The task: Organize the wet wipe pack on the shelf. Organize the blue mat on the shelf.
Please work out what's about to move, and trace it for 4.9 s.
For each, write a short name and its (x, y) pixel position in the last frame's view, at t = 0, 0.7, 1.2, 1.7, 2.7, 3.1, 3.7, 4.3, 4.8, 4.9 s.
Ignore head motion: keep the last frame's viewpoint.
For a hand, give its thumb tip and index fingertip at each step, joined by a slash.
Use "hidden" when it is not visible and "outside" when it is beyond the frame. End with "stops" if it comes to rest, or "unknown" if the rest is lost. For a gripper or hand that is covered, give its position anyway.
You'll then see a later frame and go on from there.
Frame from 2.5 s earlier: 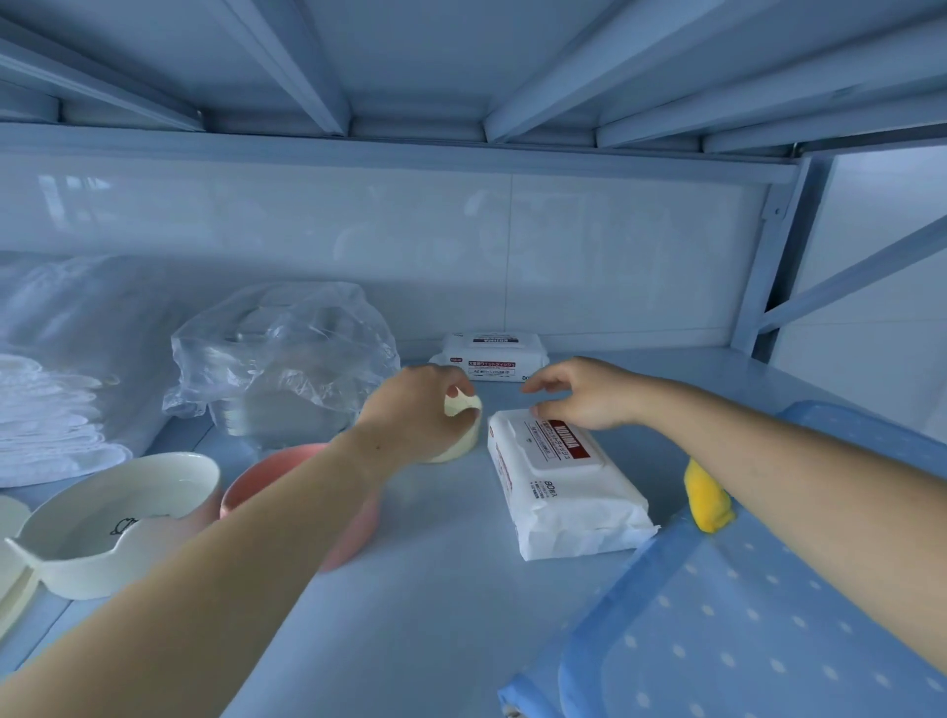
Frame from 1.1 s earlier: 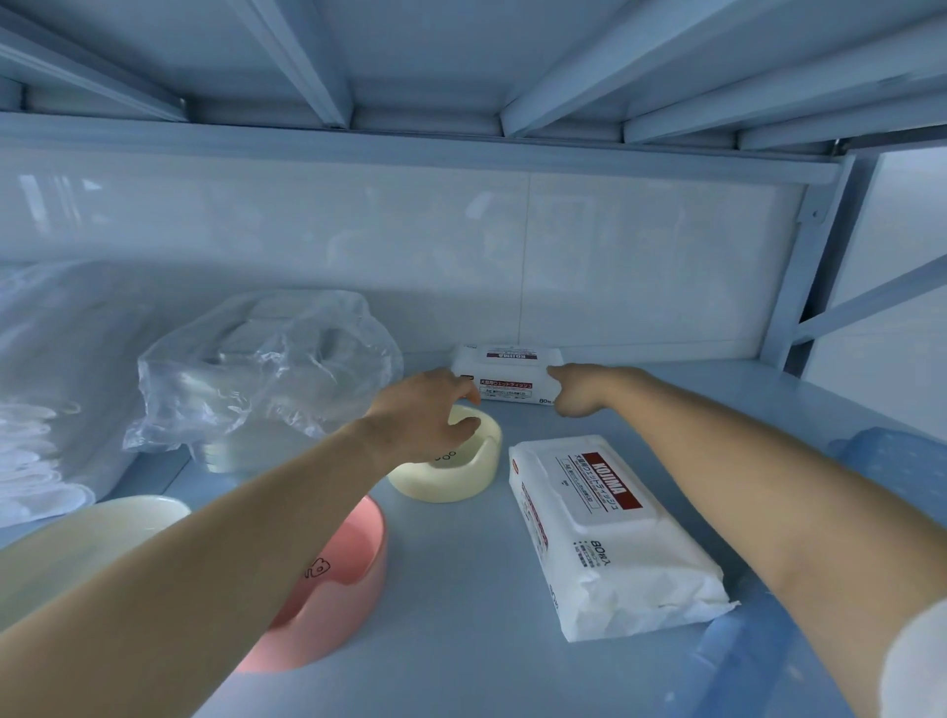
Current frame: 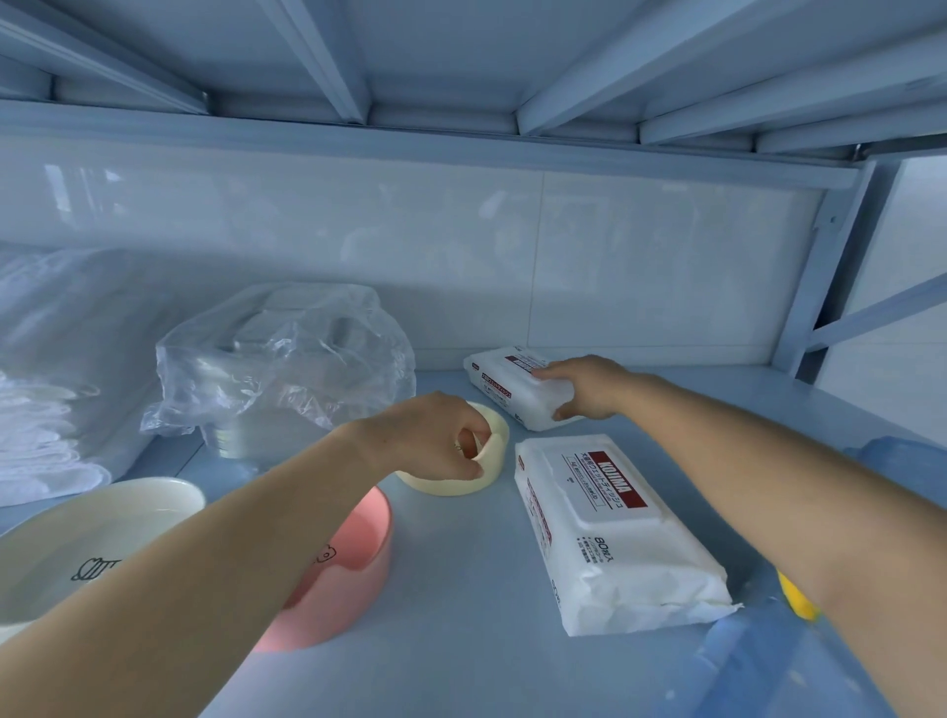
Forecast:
white wet wipe pack: (518, 385) (540, 389) stops
blue polka-dot mat with yellow handle: (836, 637) (836, 637) (836, 637) outside outside outside outside outside outside outside
left hand: (483, 465)/(485, 459) (507, 435)/(523, 417) (794, 591)/(807, 560) outside outside outside outside outside outside outside
right hand: (550, 420)/(534, 370) (586, 401)/(569, 367) (824, 559)/(784, 491) (912, 708)/(904, 600) outside outside outside outside outside outside

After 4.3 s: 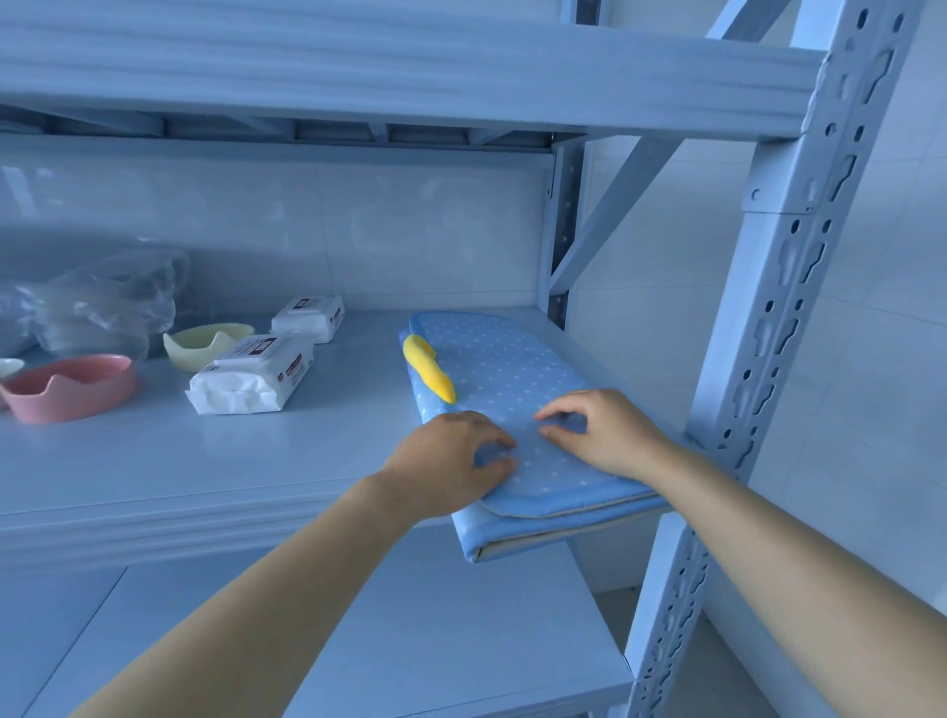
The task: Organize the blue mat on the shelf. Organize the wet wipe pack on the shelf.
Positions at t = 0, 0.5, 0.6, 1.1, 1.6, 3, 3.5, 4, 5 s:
white wet wipe pack: (253, 373) (253, 373) (253, 373) (253, 373) (253, 373) (261, 372) (265, 369) (334, 356) (365, 341)
blue polka-dot mat with yellow handle: (525, 415) (546, 404) (556, 400) (558, 398) (557, 386) stops
left hand: (516, 453)/(519, 432) (579, 463)/(562, 419) (590, 457)/(573, 417) (587, 449)/(573, 414) (494, 419)/(502, 402) (249, 397)/(244, 343) (258, 401)/(246, 343) (317, 384)/(321, 334) (331, 371)/(334, 324)
right hand: (541, 431)/(533, 418) (592, 438)/(567, 423) (601, 433)/(578, 420) (602, 432)/(585, 420) (534, 413)/(530, 407) (236, 379)/(253, 342) (257, 382)/(268, 342) (333, 362)/(328, 340) (329, 355)/(366, 332)

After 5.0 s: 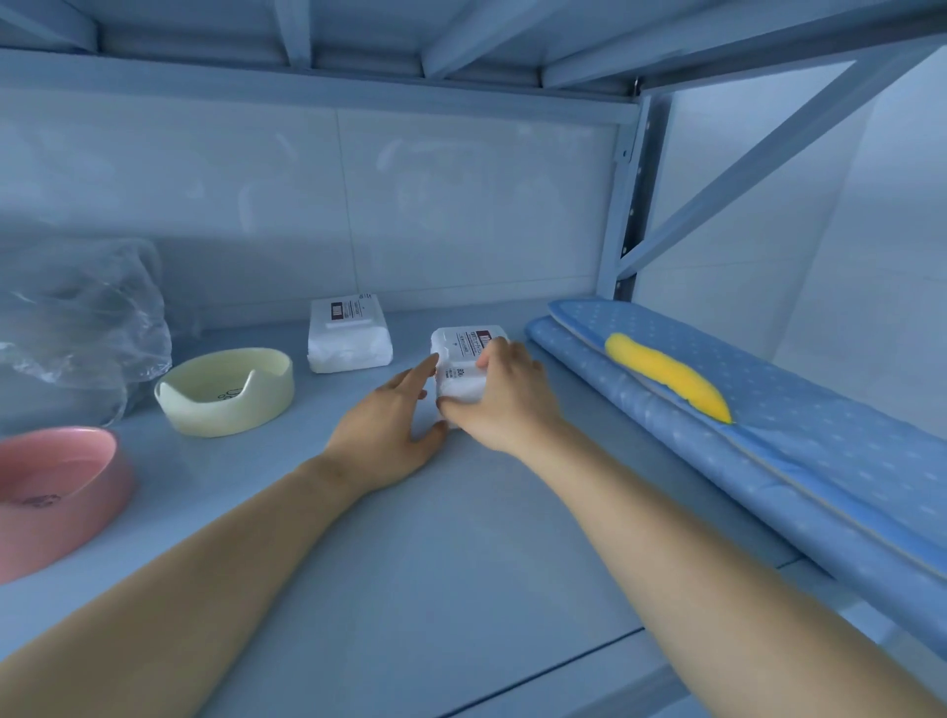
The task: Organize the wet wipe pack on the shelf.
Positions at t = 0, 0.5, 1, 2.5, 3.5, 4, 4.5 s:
white wet wipe pack: (349, 332) (349, 332) (347, 323) (381, 329) (391, 333) (398, 332) (399, 332)
white wet wipe pack: (471, 366) (462, 353) (454, 336) (458, 311) (464, 305) (464, 302) (469, 296)
left hand: (445, 419)/(437, 348) (431, 384)/(430, 321) (388, 356)/(393, 310) (410, 353)/(408, 312) (393, 353)/(404, 317) (395, 355)/(406, 320) (394, 355)/(378, 310)
right hand: (442, 397)/(483, 355) (455, 380)/(478, 346) (455, 364)/(465, 331) (477, 324)/(470, 307) (466, 350)/(466, 306) (465, 350)/(458, 306) (449, 345)/(435, 308)

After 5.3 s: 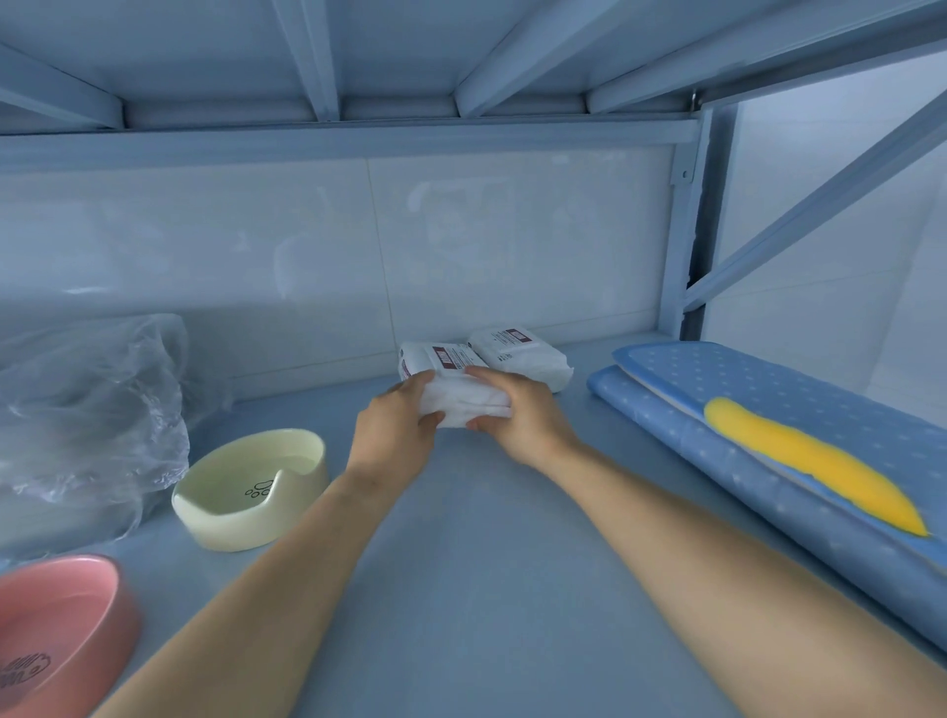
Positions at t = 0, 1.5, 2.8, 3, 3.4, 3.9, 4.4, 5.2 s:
white wet wipe pack: (451, 382) (467, 369) (452, 393) (454, 393) (468, 328) (518, 326) stops
left hand: (432, 402)/(427, 360) (477, 427)/(445, 356) (447, 441)/(453, 375) (443, 427)/(437, 371) (449, 380)/(455, 304) (480, 437)/(480, 378) (498, 458)/(491, 424) (501, 458)/(489, 425)
right hand: (467, 421)/(466, 367) (495, 406)/(482, 348) (487, 418)/(461, 377) (491, 410)/(462, 371) (514, 352)/(489, 313) (506, 379)/(514, 322) (523, 383)/(508, 346) (541, 398)/(524, 338)

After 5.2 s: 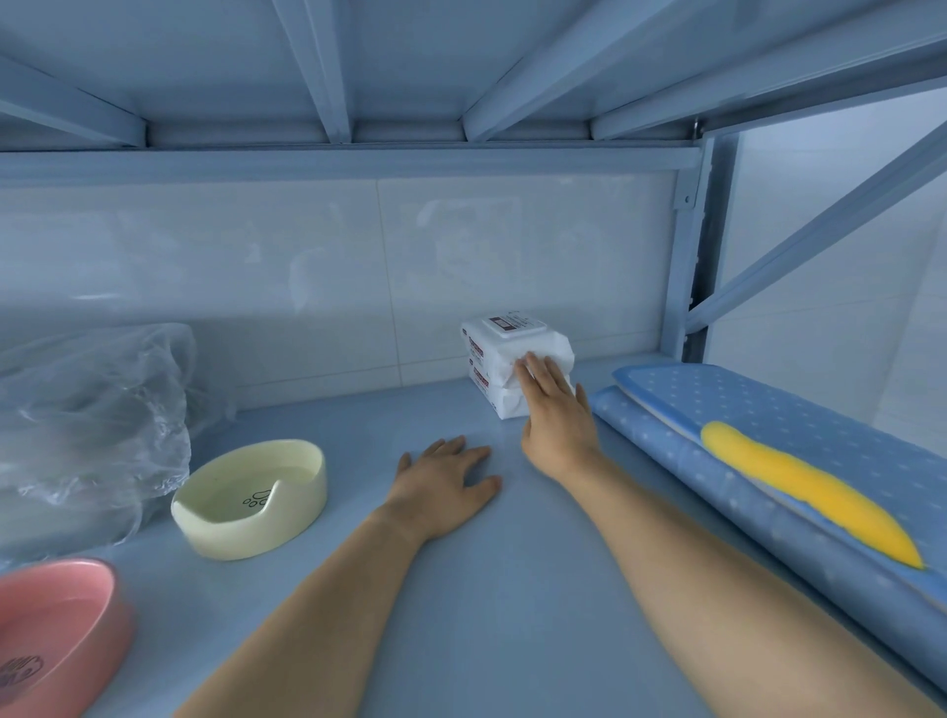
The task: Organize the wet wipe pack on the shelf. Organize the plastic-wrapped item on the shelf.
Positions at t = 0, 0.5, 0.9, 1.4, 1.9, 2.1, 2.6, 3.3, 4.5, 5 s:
item wrapped in clear plastic: (92, 437) (92, 437) (92, 437) (92, 437) (92, 437) (92, 437) (92, 437) (56, 440) (254, 395) (372, 387)
beige pet bowl: (250, 499) (250, 499) (250, 499) (250, 499) (250, 499) (250, 501) (243, 548) stops
left hand: (498, 474)/(488, 441) (495, 475)/(487, 445) (487, 468)/(488, 450) (432, 497)/(447, 477) (292, 533)/(266, 478) (294, 541)/(270, 481) (244, 543)/(243, 480) (32, 467)/(21, 410) (258, 430)/(265, 369) (381, 415)/(386, 356)
right hand: (541, 415)/(524, 356) (534, 413)/(520, 364) (538, 412)/(517, 375) (495, 449)/(483, 430) (456, 478)/(435, 457) (441, 475)/(419, 453) (305, 480)/(281, 458) (49, 458)/(50, 399) (296, 423)/(285, 373) (417, 403)/(405, 354)

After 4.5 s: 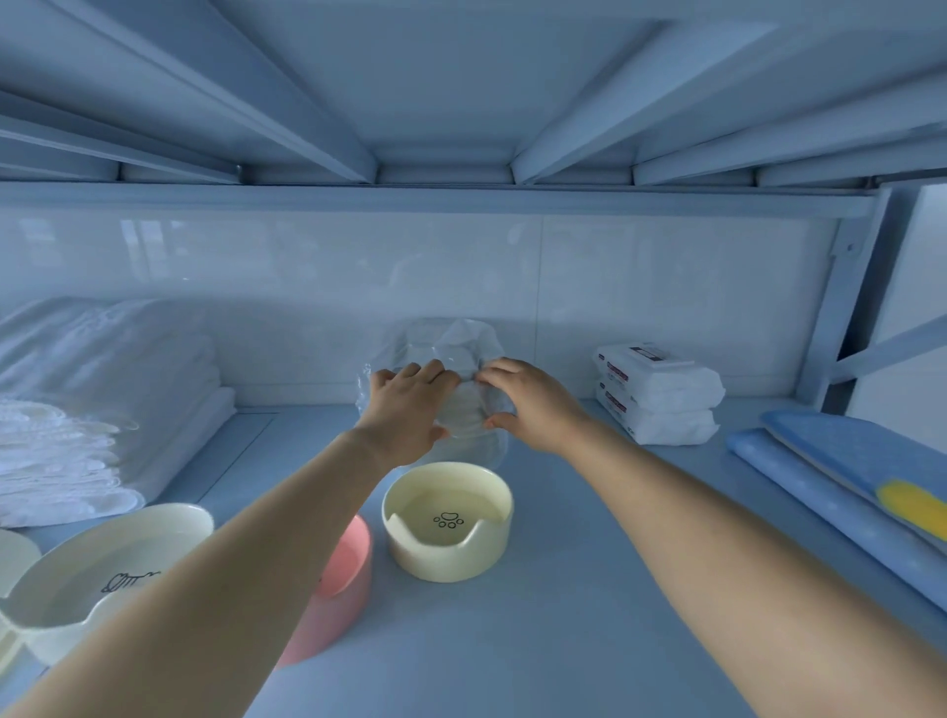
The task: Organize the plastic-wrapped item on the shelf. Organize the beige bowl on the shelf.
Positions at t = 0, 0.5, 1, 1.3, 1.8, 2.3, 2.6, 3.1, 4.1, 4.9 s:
item wrapped in clear plastic: (436, 392) (536, 399) (577, 395) stops
beige pet bowl: (447, 520) (447, 520) (447, 520) (447, 520) (447, 520) (447, 520) (452, 525) (516, 536) (663, 511) (705, 485)
left hand: (452, 423)/(460, 373) (553, 425)/(560, 374) (593, 420)/(598, 370) (593, 418)/(599, 368) (583, 440)/(603, 362) (527, 488)/(538, 440) (515, 516)/(491, 507) (527, 600)/(539, 571) (704, 573)/(620, 491) (718, 518)/(691, 484)
right hand: (482, 422)/(474, 378) (586, 419)/(576, 375) (623, 415)/(612, 372) (623, 413)/(613, 370) (628, 416)/(620, 376) (600, 465)/(599, 398) (507, 537)/(486, 501) (585, 549)/(567, 539) (699, 552)/(697, 551) (725, 510)/(727, 492)

